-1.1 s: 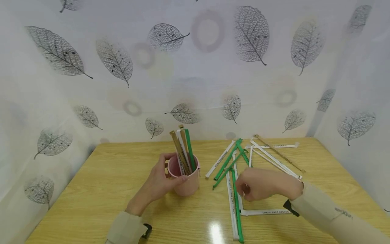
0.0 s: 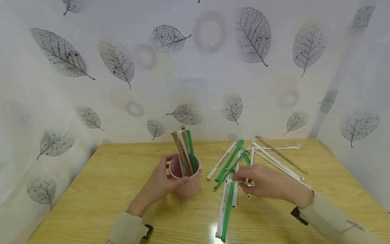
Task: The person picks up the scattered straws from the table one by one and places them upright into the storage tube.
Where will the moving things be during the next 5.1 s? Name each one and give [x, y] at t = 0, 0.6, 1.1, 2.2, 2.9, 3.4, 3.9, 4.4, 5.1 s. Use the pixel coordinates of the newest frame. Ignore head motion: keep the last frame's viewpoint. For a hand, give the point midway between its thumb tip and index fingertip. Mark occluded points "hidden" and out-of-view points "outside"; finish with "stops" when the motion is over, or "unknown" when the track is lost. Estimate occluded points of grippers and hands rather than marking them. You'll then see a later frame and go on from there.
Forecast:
white wrapped straw: [247, 184] [240, 154] [224, 146] [196, 144] [196, 155] [190, 148] stops
green wrapped straw: [227, 174] [227, 174] [227, 174] [227, 174] [227, 174] [227, 174] [227, 174] [218, 187] [217, 165]
right hand: [237, 185] [232, 150] [222, 128] [196, 125] [195, 142] [197, 142] [216, 183] [220, 186] [215, 167]

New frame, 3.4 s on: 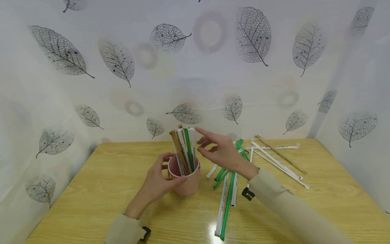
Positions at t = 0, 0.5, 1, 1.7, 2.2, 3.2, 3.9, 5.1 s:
green wrapped straw: [223, 177] [223, 177] [218, 185] [217, 163] [225, 145] [198, 135] [195, 150] [169, 170]
right hand: [197, 141] [215, 182] [220, 185] [215, 166] [218, 136] [201, 115] [194, 136] [251, 147]

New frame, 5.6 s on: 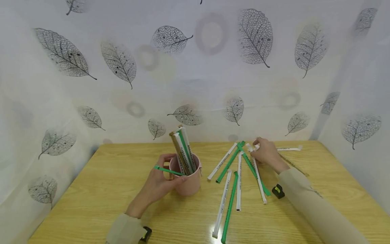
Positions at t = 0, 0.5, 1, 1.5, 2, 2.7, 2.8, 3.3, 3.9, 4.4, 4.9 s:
white wrapped straw: [258, 176] [255, 167] [244, 152] [210, 132] [197, 146] [196, 153] [190, 150] stops
green wrapped straw: [254, 171] [254, 171] [254, 171] [254, 171] [254, 171] [254, 171] [254, 171] [254, 171] [257, 169] [241, 137] [207, 124]
right hand: [253, 148] [253, 138] [247, 120] [220, 106] [198, 125] [197, 142] [201, 140] [242, 144] [246, 142] [241, 113] [219, 106]

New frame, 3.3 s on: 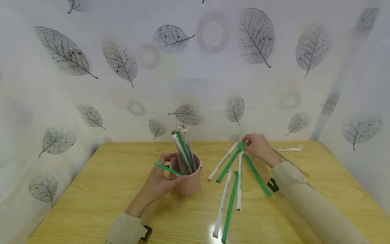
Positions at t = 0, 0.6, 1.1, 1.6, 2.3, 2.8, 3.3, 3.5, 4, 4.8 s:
green wrapped straw: [254, 169] [259, 169] [245, 136] [212, 123] [194, 145] [187, 146] stops
brown wrapped straw: [285, 159] [285, 159] [285, 159] [285, 159] [285, 159] [285, 159] [285, 159] [285, 159] [263, 148] [256, 133]
right hand: [243, 144] [247, 142] [242, 113] [220, 106] [196, 135] [197, 141] [262, 136] [270, 144] [264, 148] [253, 116]

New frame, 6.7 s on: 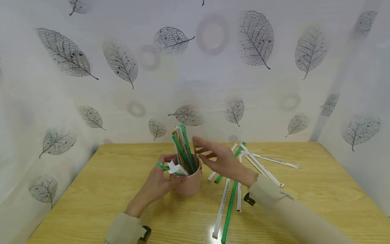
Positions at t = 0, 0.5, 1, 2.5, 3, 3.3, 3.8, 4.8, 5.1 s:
white wrapped straw: [263, 166] [263, 166] [263, 166] [219, 130] [197, 135] [197, 144] [194, 152] [190, 152] [190, 152]
white wrapped straw: [257, 167] [257, 167] [257, 167] [257, 167] [257, 167] [257, 167] [257, 167] [257, 167] [263, 179]
right hand: [197, 148] [244, 143] [250, 153] [223, 113] [199, 120] [197, 131] [194, 147] [246, 155] [249, 157]

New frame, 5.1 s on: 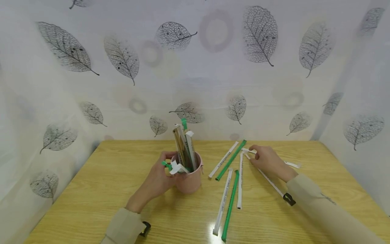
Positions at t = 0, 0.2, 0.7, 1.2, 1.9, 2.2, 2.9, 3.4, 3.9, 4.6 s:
white wrapped straw: [267, 178] [266, 179] [269, 178] [265, 163] [233, 140] [221, 133] [200, 144] [198, 150] stops
right hand: [250, 155] [249, 156] [249, 155] [253, 136] [234, 117] [224, 112] [201, 130] [198, 147] [206, 141] [251, 142]

